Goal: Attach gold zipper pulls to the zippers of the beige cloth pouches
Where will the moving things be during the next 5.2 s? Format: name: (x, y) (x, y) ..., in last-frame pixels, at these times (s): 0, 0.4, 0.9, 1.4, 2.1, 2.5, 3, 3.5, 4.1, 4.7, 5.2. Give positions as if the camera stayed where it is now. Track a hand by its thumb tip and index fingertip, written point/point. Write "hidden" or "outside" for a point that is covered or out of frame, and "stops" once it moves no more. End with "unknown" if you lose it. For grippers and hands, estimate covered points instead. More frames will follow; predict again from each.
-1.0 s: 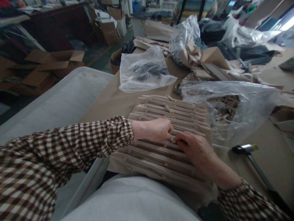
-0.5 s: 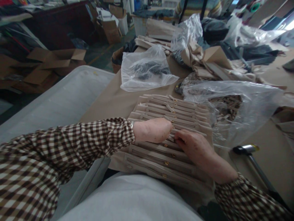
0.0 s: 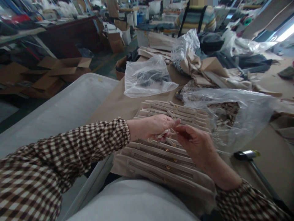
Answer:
handful of beige pull tabs: (162, 136) (161, 142) (157, 150) hidden hidden hidden hidden hidden (153, 148) (156, 154) (156, 158)
left hand: (187, 123)/(177, 133) (187, 117)/(180, 131) (189, 138)/(174, 143) (167, 149)/(165, 154) (164, 146)/(163, 151) (163, 146)/(161, 149) (162, 145)/(158, 147) (159, 144)/(156, 146) (185, 133)/(175, 142) (189, 144)/(177, 149) (188, 159)/(176, 155)
right hand: (174, 134)/(172, 131) (168, 134)/(168, 134) (178, 136)/(179, 137) (172, 145)/(170, 148) (175, 149)/(168, 150) (173, 150)/(170, 152) (172, 149)/(169, 151) (172, 146)/(171, 151) (167, 139)/(169, 135) (176, 141)/(180, 144) (185, 152)/(184, 149)

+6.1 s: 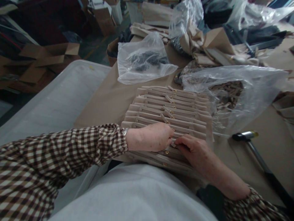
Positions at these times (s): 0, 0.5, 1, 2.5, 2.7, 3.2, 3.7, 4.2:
handful of beige pull tabs: hidden hidden (160, 140) (146, 154) (145, 152) hidden hidden hidden
left hand: (171, 140)/(165, 143) (168, 136)/(162, 139) (185, 114)/(177, 132) (175, 149)/(169, 148) (174, 143)/(168, 146) (169, 151)/(161, 155) (163, 148)/(158, 153) (158, 142)/(155, 148)
right hand: (180, 144)/(175, 147) (179, 142)/(176, 144) (164, 129)/(163, 129) (171, 143)/(174, 147) (171, 141)/(171, 142) (173, 151)/(169, 154) stops

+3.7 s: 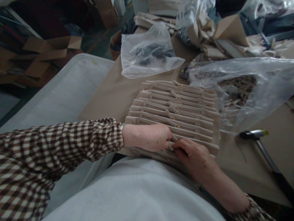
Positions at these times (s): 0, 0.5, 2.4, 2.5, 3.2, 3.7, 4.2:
left hand: (167, 143)/(163, 148) (163, 138)/(159, 143) (176, 112)/(176, 123) (175, 111)/(175, 123) (180, 154)/(170, 156) (168, 161)/(165, 164) (166, 157)/(162, 158)
right hand: (178, 148)/(173, 150) (177, 146)/(173, 149) (162, 138)/(158, 140) (163, 135)/(160, 138) (181, 156)/(181, 158) (178, 164)/(169, 161) (175, 159)/(170, 160)

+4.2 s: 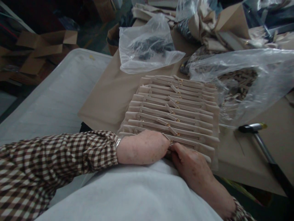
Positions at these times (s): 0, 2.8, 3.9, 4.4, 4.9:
left hand: (166, 151)/(162, 152) (253, 58)/(255, 63) (189, 91)/(183, 79) (180, 91)/(177, 81) (176, 91)/(175, 82)
right hand: (175, 152)/(170, 153) (239, 95)/(233, 91) unknown

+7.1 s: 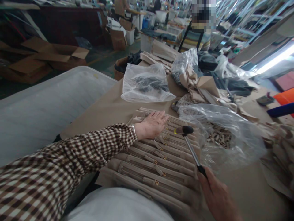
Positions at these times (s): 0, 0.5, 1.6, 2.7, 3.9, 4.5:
black and yellow mallet: (190, 146) (184, 164) (192, 143) (187, 161) (186, 169) (193, 173)
left hand: (165, 128)/(169, 118) (161, 157)/(163, 140) (162, 142)/(164, 129) (159, 140)/(164, 129) (158, 168)/(163, 151) (155, 166)/(160, 151)
right hand: (199, 174)/(195, 171) (191, 193)/(187, 192) (195, 168)/(194, 166) (198, 193)/(196, 190) (196, 200)/(194, 197) (199, 208)/(198, 206)

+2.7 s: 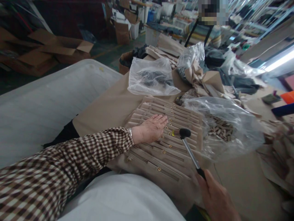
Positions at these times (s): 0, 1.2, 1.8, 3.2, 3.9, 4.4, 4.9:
black and yellow mallet: (189, 149) (188, 155) (195, 156) (224, 168) stops
stack of beige zippered pouches: (162, 141) (162, 141) (162, 141) (164, 139) (159, 131) (107, 121) (98, 116)
left hand: (163, 130)/(168, 121) (162, 154)/(167, 140) (159, 152)/(164, 140) (138, 133)/(131, 112) unknown
right hand: (198, 176)/(195, 175) (195, 183)/(193, 182) (197, 188)/(197, 188) (188, 154)/(193, 141) (167, 144)/(170, 132) (116, 130)/(116, 116) (152, 110)/(158, 99)

